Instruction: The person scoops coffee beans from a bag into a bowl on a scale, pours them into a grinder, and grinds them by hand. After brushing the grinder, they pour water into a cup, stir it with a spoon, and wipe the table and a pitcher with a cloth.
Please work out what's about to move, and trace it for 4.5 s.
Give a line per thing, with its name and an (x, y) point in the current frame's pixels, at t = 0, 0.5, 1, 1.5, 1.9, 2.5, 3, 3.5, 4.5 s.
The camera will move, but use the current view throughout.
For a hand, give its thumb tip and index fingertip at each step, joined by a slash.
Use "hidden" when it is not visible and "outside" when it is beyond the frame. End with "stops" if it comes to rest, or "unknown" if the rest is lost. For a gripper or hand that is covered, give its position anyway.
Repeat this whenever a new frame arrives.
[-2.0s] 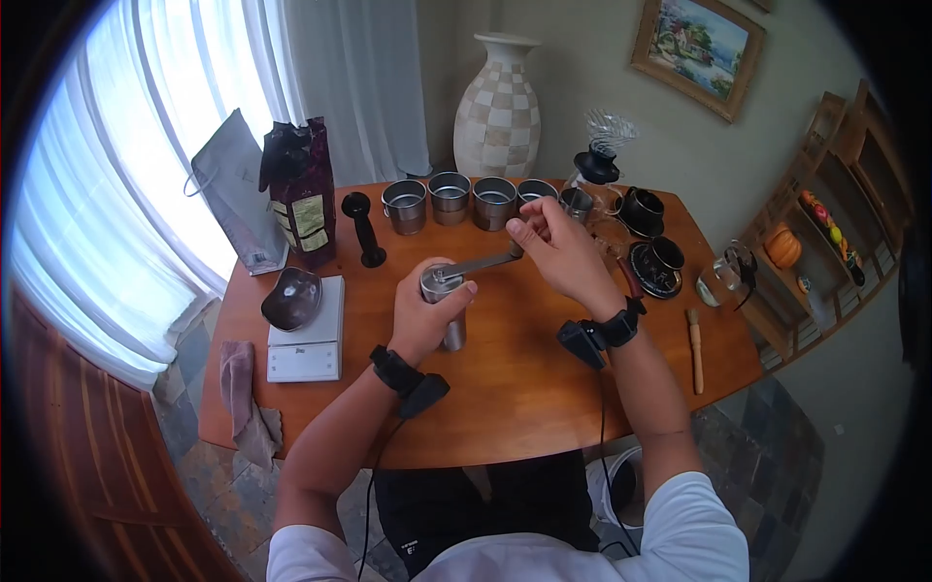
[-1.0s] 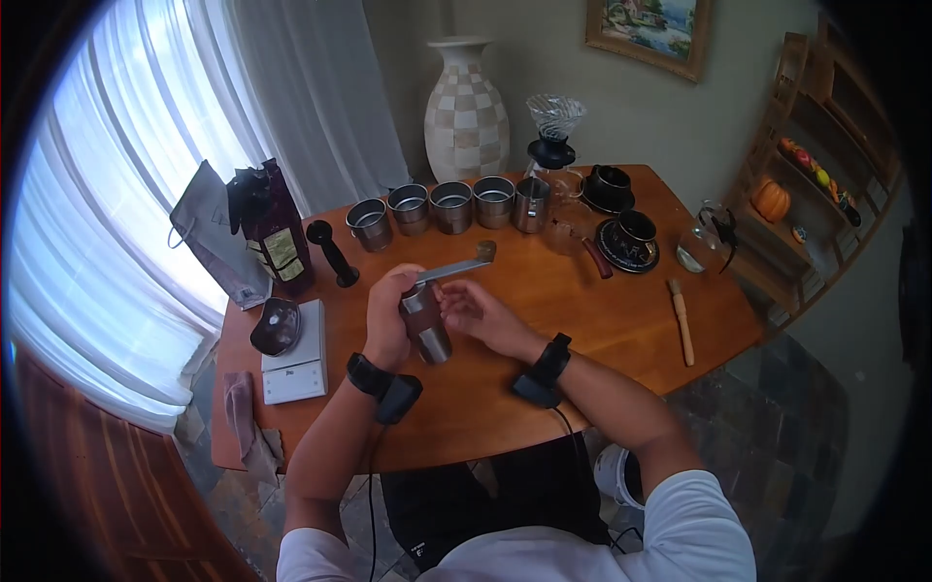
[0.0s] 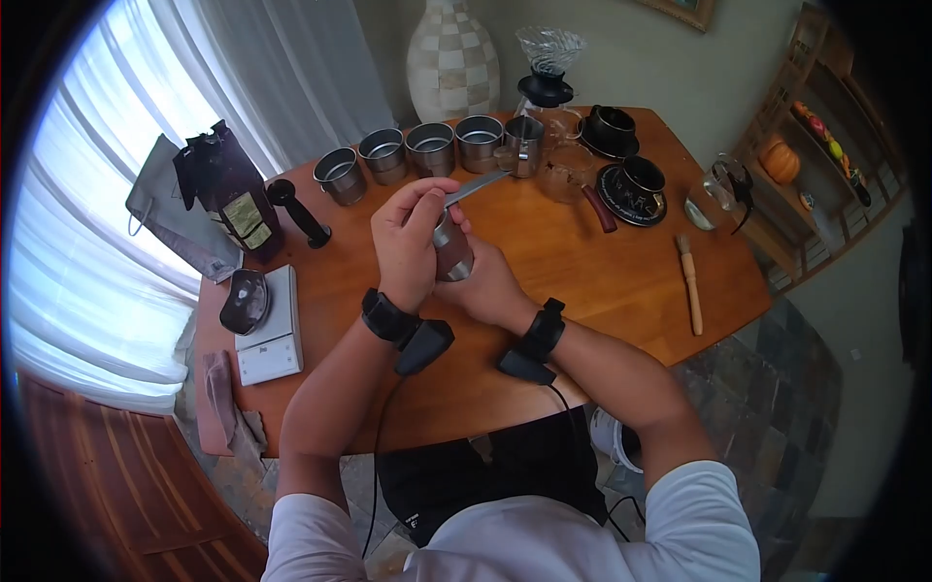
steel coffee grinder body with brown grip: (450, 247) (443, 255) (440, 266) (442, 246) (441, 262) (438, 263) (439, 253) (438, 259) (407, 263)
steel grinder catch cup: (464, 304) (455, 305) (464, 315) (465, 314) (466, 313) (463, 315) (457, 314) (452, 313) (444, 295)
grinder crank handle with knob: (479, 183) (483, 192) (490, 198) (463, 177) (474, 182) (468, 182) (442, 170) (457, 169) (412, 192)
left hand: (439, 191)/(460, 187) (434, 194)/(458, 195) (436, 196)/(459, 197) (422, 185)/(441, 180) (432, 195)/(449, 195) (425, 195)/(443, 196) (419, 192)/(438, 191) (423, 193)/(440, 194) (376, 211)/(396, 206)
right hand: (431, 281)/(436, 252) (437, 304)/(430, 279) (441, 318)/(431, 298) (427, 278)/(439, 247) (443, 320)/(434, 300) (444, 317)/(435, 301) (429, 300)/(427, 273) (434, 315)/(430, 292) (411, 320)/(415, 271)

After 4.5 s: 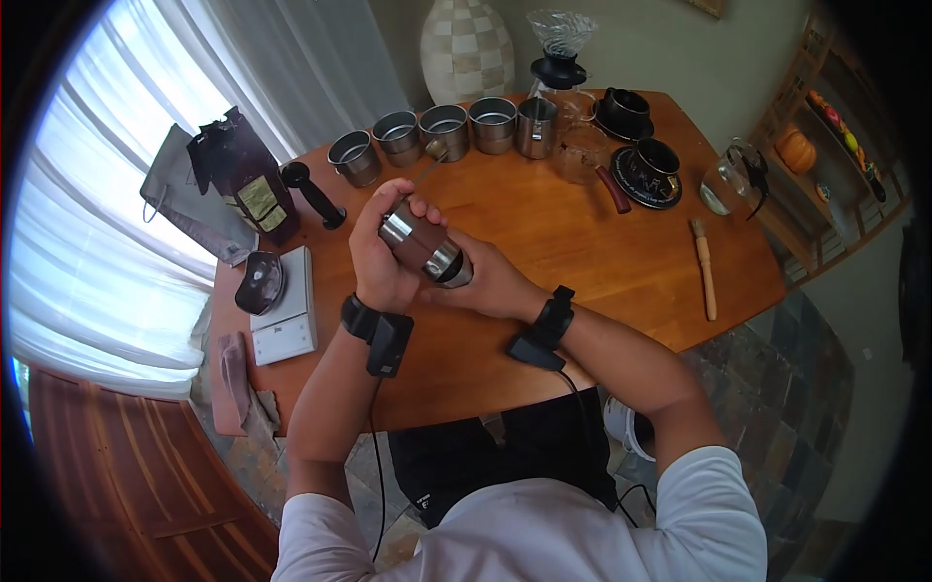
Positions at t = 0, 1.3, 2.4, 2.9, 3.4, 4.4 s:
steel coffee grinder body with brown grip: (419, 240) (350, 262) (365, 262) stops
steel grinder catch cup: (457, 272) (444, 265) (512, 356) (605, 121) (586, 118) (596, 123)
grinder crank handle with knob: (424, 170) (349, 205) (361, 207) (355, 206) stops
left hand: (388, 189)/(409, 184) (318, 225)/(332, 221) (338, 224)/(353, 218) stops
right hand: (424, 297)/(428, 249) (441, 285)/(423, 250) (500, 439)/(475, 310) (614, 141)/(597, 106) (605, 113)/(578, 104) (615, 135)/(591, 108)

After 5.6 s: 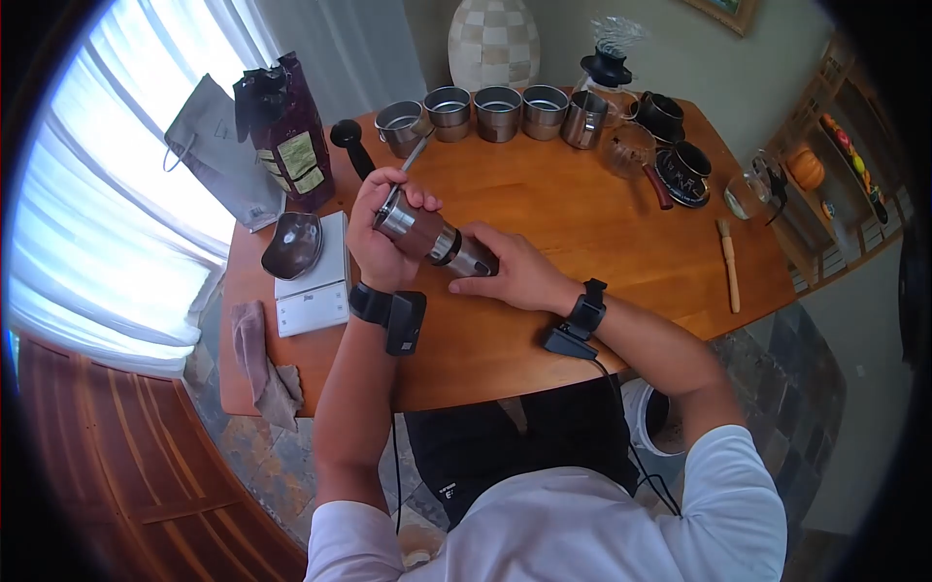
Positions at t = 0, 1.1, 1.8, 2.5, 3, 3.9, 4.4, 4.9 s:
steel coffee grinder body with brown grip: (417, 231) (448, 249) (450, 248) (441, 262) (381, 201) (366, 204) stops
steel grinder catch cup: (473, 260) hidden hidden (446, 297) (406, 238) (386, 235) stops
grinder crank handle with knob: (414, 156) (465, 167) (460, 169) (485, 197) (436, 219) (407, 236) stops
left hand: (377, 187)/(399, 176) (433, 197)/(450, 194) (433, 201)/(453, 195) (450, 218)/(480, 190) (391, 165)/(391, 173) (387, 170)/(339, 148) (548, 214)/(550, 175) (512, 183)/(521, 179)
right hand: (455, 291)/(458, 240) (470, 290)/(469, 237) (455, 285)/(462, 240) (506, 205)/(496, 186) (435, 249)/(461, 244) (447, 294)/(456, 265) (747, 239)/(746, 229) (792, 164)/(792, 175)

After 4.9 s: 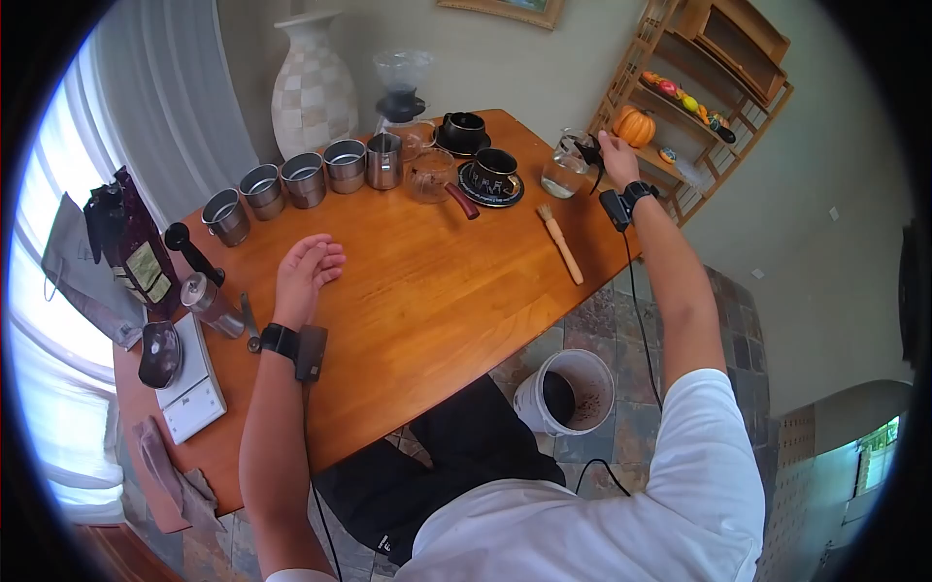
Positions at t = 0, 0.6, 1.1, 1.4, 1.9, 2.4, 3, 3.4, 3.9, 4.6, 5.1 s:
glass water kettle with black handle: (568, 166) (570, 167) (563, 98) (520, 104) (499, 135) (494, 137) (492, 136) (493, 139) (495, 139) (488, 133) (562, 133)
right hand: (602, 129)/(607, 139) (596, 139)/(593, 157) (599, 67)/(598, 86) (544, 63)/(546, 84) (505, 87)/(516, 104) (488, 89)/(504, 108) (477, 86)/(496, 104) (471, 89)/(486, 108) (465, 93)/(495, 107) (470, 78)/(490, 95) (580, 90)/(587, 111)

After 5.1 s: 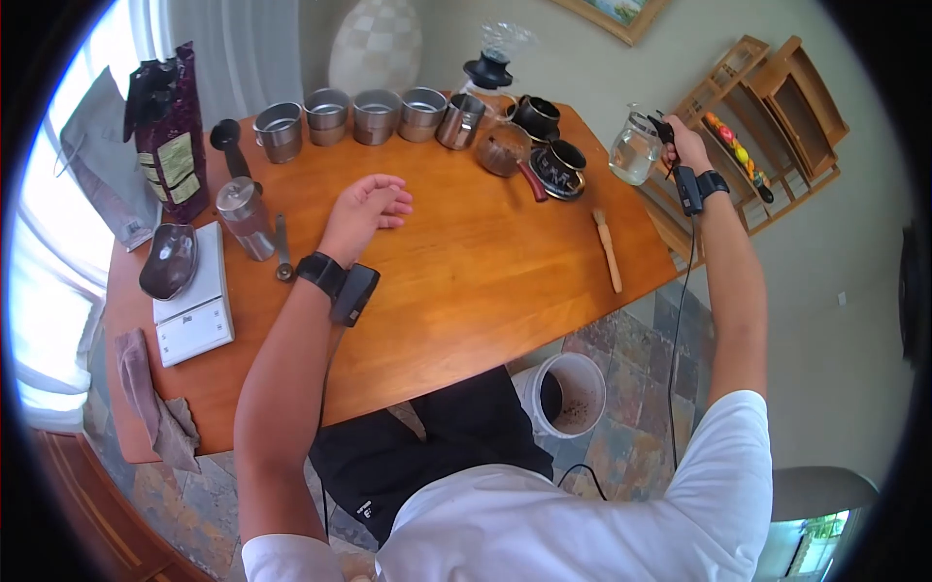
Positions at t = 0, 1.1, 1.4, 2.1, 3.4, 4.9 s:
glass water kettle with black handle: (636, 148) (640, 205) (646, 189) stops
glass pot with wooden handle: (504, 148) (504, 148) (504, 148) (503, 149) (499, 160) (488, 169)
right hand: (665, 115)/(665, 136) (675, 171)/(664, 192) (675, 171)/(675, 179) (527, 161)/(518, 183) (550, 176)/(534, 189) (546, 179)/(531, 195)

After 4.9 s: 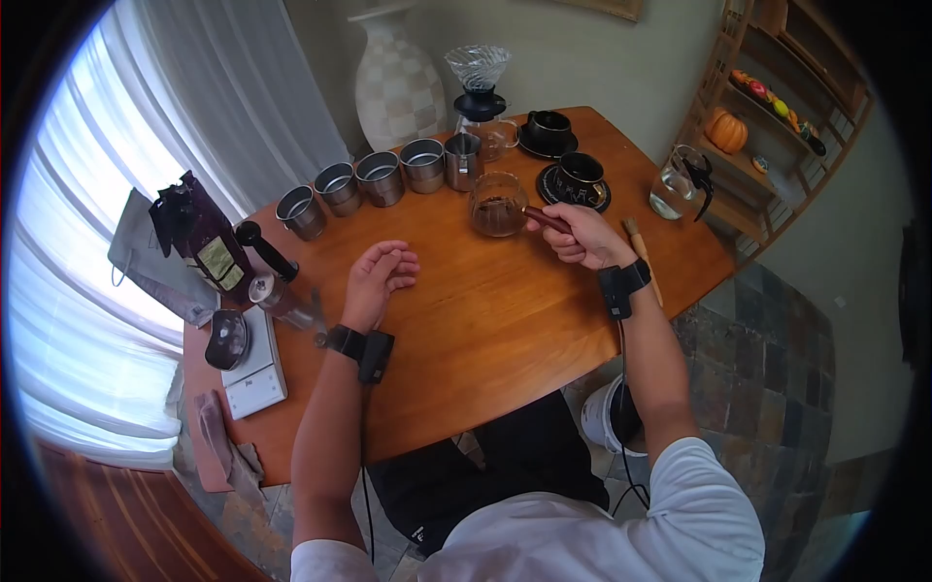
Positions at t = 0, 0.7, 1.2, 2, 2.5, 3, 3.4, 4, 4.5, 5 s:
glass pot with wooden handle: (498, 205) (490, 222) (500, 246) (613, 135) (603, 140) (605, 133) (603, 135) (608, 98) (611, 67) (590, 118)
right hand: (548, 206)/(535, 228) (551, 233)/(541, 258) (566, 247)/(554, 275) (648, 158)/(643, 174) (635, 167)/(631, 179) (639, 164)/(633, 174) (635, 169)/(631, 176) (647, 136)/(646, 145) (655, 108)/(658, 114) (630, 157)/(634, 155)

